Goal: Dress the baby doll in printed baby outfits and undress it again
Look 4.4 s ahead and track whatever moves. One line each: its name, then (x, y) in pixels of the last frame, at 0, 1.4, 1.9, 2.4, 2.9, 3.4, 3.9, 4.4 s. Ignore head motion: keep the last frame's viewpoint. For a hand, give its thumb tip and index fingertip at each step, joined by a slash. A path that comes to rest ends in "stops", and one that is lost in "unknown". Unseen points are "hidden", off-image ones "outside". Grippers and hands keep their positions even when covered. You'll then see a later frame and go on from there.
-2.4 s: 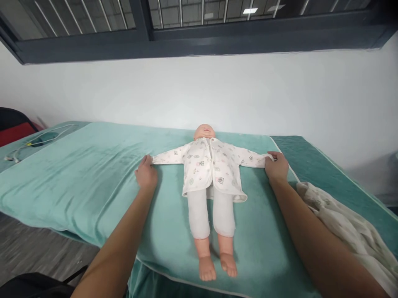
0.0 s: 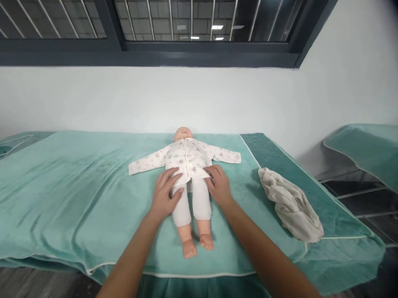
printed white baby pants: (291, 204) (291, 204) (291, 204) (285, 201) (197, 206) (184, 243) (166, 260) (160, 242)
printed white baby shirt: (190, 160) (215, 164) stops
left hand: (181, 188)/(183, 176) (160, 183)/(164, 180) (159, 180)/(161, 179) (165, 188)/(167, 185) (192, 196)/(186, 169) (176, 187)/(167, 153) (148, 158)/(142, 167) (108, 161)/(110, 157)
right hand: (208, 176)/(202, 171) (231, 172)/(232, 165) (229, 189)/(235, 178) (280, 200)/(277, 197) (207, 201)/(206, 184) (190, 180)/(189, 182) (169, 204)/(183, 194) (181, 209)/(177, 184)

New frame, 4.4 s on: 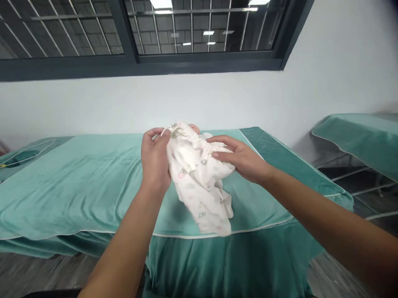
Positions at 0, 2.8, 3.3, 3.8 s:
printed white baby pants: (200, 175) hidden hidden (201, 194)

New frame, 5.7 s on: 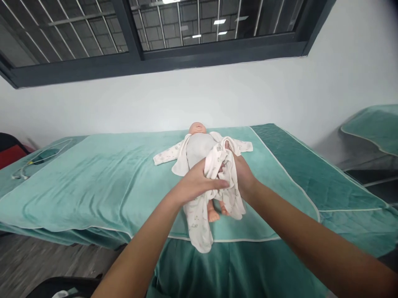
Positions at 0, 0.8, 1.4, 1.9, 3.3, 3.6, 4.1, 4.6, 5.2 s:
printed white baby pants: (215, 192) (206, 189) (216, 193) (219, 230) (217, 181) (211, 175) stops
left hand: (231, 180)/(225, 164) (205, 153)/(218, 159) (221, 178)/(222, 174) (227, 207)/(229, 207) (222, 164)/(222, 159) (215, 155)/(213, 151) (202, 152)/(198, 152) (204, 158)/(205, 158) (201, 151)/(198, 153)
right hand: (223, 144)/(216, 156) (215, 183)/(203, 175) (238, 157)/(218, 171) (228, 210)/(223, 206) (232, 167)/(224, 166) (225, 158)/(224, 158) (204, 161)/(203, 162) (206, 156)/(203, 156) (211, 160)/(202, 157)

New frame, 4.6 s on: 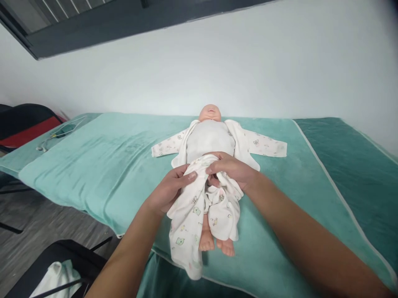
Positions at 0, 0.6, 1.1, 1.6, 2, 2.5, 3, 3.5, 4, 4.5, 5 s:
printed white baby pants: (200, 203) (202, 204) (205, 214) (204, 204) (210, 210) (214, 236) (218, 245) (211, 235) (201, 215) (203, 201) (203, 203)
left hand: (199, 176)/(205, 173) (198, 163)/(196, 162) (203, 189)/(202, 178) (196, 171)/(200, 173) (192, 184)/(199, 184) (196, 231)/(194, 209) (198, 269)/(198, 257) (187, 226)/(188, 220) (179, 188)/(181, 187) (183, 171)/(186, 169) (183, 177)/(185, 173)
right hand: (204, 173)/(201, 171) (209, 187)/(197, 173) (200, 174)/(199, 169) (207, 198)/(197, 192) (196, 191)/(186, 185) (204, 209)/(200, 208) (205, 220)/(207, 220) (201, 210)/(203, 210) (199, 195)/(201, 194) (208, 177)/(206, 174) (204, 186)/(202, 179)

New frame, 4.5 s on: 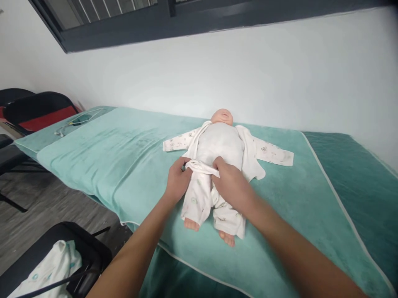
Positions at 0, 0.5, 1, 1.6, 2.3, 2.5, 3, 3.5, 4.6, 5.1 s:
printed white baby pants: (208, 197) (208, 199) (213, 198) (213, 198) (213, 198) (213, 198) (213, 201) (214, 195) (216, 187) (218, 187)
printed white baby shirt: (251, 151) (251, 151) (251, 151) (250, 149) (257, 158) (251, 155) (260, 147) stops
left hand: (192, 167)/(194, 165) (191, 172)/(193, 169) (183, 158)/(182, 156) (182, 143)/(181, 147) (170, 146)/(168, 147) (172, 148)/(172, 147) (198, 169)/(196, 167) (196, 164)/(190, 167) (199, 145)/(197, 148) (204, 149)/(208, 149)
right hand: (215, 175)/(214, 172) (211, 182)/(210, 176) (219, 160)/(218, 163) (249, 152)/(253, 157) (272, 154)/(275, 154) (252, 151)/(252, 153) (223, 191)/(230, 189) (230, 176)/(236, 177) (240, 150)/(241, 152) (240, 161)/(242, 158)

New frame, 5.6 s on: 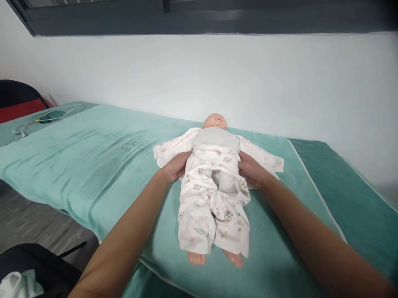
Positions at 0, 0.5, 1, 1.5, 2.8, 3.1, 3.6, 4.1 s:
left hand: (200, 153)/(205, 155) (201, 159)/(204, 151) (197, 160)/(201, 152) (193, 152)/(193, 149) (198, 134)/(194, 139) (203, 137)/(201, 139) (199, 130)/(196, 134) (203, 141)/(209, 134)
right hand: (231, 169)/(226, 157) (231, 166)/(228, 149) (233, 163)/(231, 157) (238, 157)/(235, 154) (230, 141)/(232, 147) (226, 140)/(229, 147) (225, 133)/(227, 139) (226, 137)/(220, 135)

